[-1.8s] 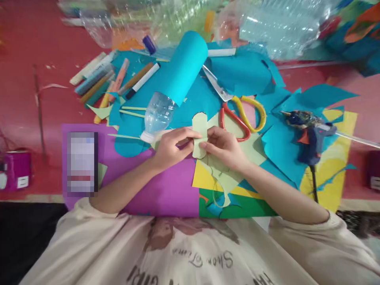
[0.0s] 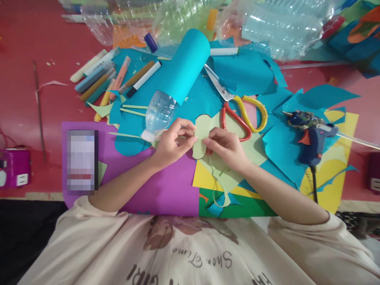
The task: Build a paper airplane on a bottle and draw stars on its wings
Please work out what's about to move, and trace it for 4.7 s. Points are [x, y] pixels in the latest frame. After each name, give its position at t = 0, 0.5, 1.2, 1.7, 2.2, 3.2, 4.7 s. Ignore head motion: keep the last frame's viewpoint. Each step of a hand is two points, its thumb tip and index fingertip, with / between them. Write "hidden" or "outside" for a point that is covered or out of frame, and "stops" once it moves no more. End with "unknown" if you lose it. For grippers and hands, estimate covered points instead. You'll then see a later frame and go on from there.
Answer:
light green folded paper tail piece: [202, 135] [204, 135] [201, 137] [201, 138] [202, 136] [206, 133] [204, 145]
left hand: [197, 138]/[193, 132] [207, 140]/[192, 145] [205, 140]/[193, 146] [203, 138]/[192, 147] [198, 135]/[190, 146] [208, 146]/[198, 146] [197, 142]/[201, 144]

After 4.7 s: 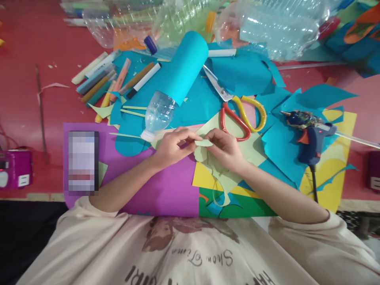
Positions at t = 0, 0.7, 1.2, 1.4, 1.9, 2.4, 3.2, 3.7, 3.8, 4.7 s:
left hand: [196, 142]/[200, 143] [197, 143]/[201, 147] [194, 140]/[202, 138] [198, 143]/[200, 136] [200, 141]/[200, 137] [198, 139]/[200, 139] [202, 143]/[198, 143] stops

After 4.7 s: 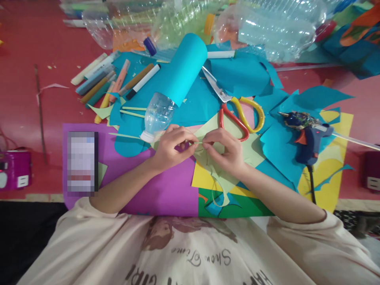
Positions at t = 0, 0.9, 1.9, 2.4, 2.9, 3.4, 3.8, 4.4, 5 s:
light green folded paper tail piece: [199, 146] [199, 147] [204, 144] hidden hidden hidden hidden [206, 151] [206, 151]
plastic bottle wrapped in blue paper: [176, 84] [176, 84] [176, 84] [184, 90] [187, 92] [189, 92] [189, 94] [189, 103] [192, 110]
left hand: [200, 142]/[196, 146] [199, 141]/[196, 146] [154, 100]/[156, 88] [176, 120]/[167, 87] [186, 126]/[176, 89] [190, 130]/[190, 101] [191, 131]/[191, 102] [196, 141]/[198, 110] [196, 150]/[198, 117]
right hand: [204, 144]/[202, 148] [203, 142]/[201, 148] [207, 135]/[204, 138] [188, 173]/[186, 150] [193, 157]/[187, 157] [199, 153]/[197, 157] [201, 161]/[195, 161] [216, 170]/[208, 161] [294, 149]/[312, 149]

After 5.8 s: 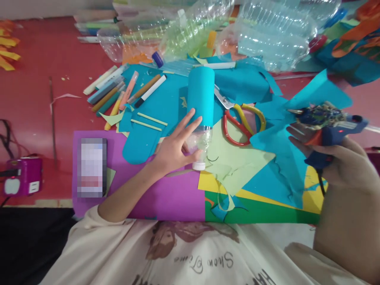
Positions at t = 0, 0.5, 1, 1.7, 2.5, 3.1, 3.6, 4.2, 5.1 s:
plastic bottle wrapped in blue paper: [200, 115] [201, 114] [201, 115] [201, 114] [204, 144] [205, 148] [203, 146] stops
dark blue hot glue gun: [327, 129] [327, 120] [320, 127] [309, 138] [259, 163] [273, 143] [270, 117] [248, 114] [259, 115]
large blue paper scrap: [285, 120] [287, 116] [286, 120] [286, 128] stops
left hand: [203, 151]/[206, 119] [205, 151]/[205, 118] [203, 150]/[205, 118] [200, 145]/[196, 117] [202, 180]/[194, 143] [209, 169]/[220, 150] [208, 169]/[221, 142] stops
right hand: [308, 144]/[320, 135] [313, 130]/[319, 123] unknown

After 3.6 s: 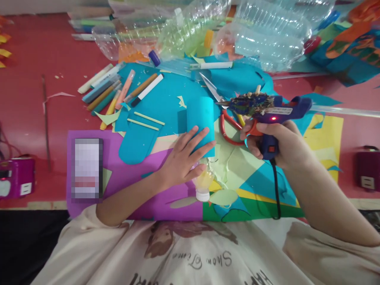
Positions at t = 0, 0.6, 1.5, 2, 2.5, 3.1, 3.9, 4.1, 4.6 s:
light green folded paper tail piece: [221, 152] [221, 152] [221, 152] [221, 152] [221, 152] [221, 152] [221, 152] [221, 152] [229, 146]
dark blue hot glue gun: [267, 116] [245, 112] [256, 114] [252, 115] [244, 115] [255, 118] [310, 129] [301, 133] [303, 132]
right hand: [252, 128]/[247, 130] [232, 125]/[229, 130] [240, 128]/[244, 134] [235, 130]/[237, 136] [226, 129]/[230, 133] [239, 131]/[247, 137] [306, 130]/[306, 137] [302, 137]/[316, 153] [214, 162]/[209, 149]

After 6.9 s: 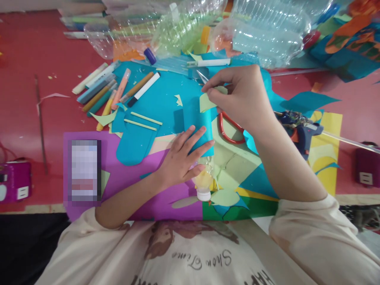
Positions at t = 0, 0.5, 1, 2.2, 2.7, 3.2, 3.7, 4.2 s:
light green folded paper tail piece: [211, 100] [210, 100] [208, 100] [193, 105] [198, 103] stops
right hand: [210, 95]/[202, 98] [209, 95]/[199, 97] [205, 79]/[206, 92] [199, 106]/[196, 117] [207, 104]/[204, 80] [206, 105]/[204, 77] [214, 101]/[204, 84] [210, 110]/[202, 86]

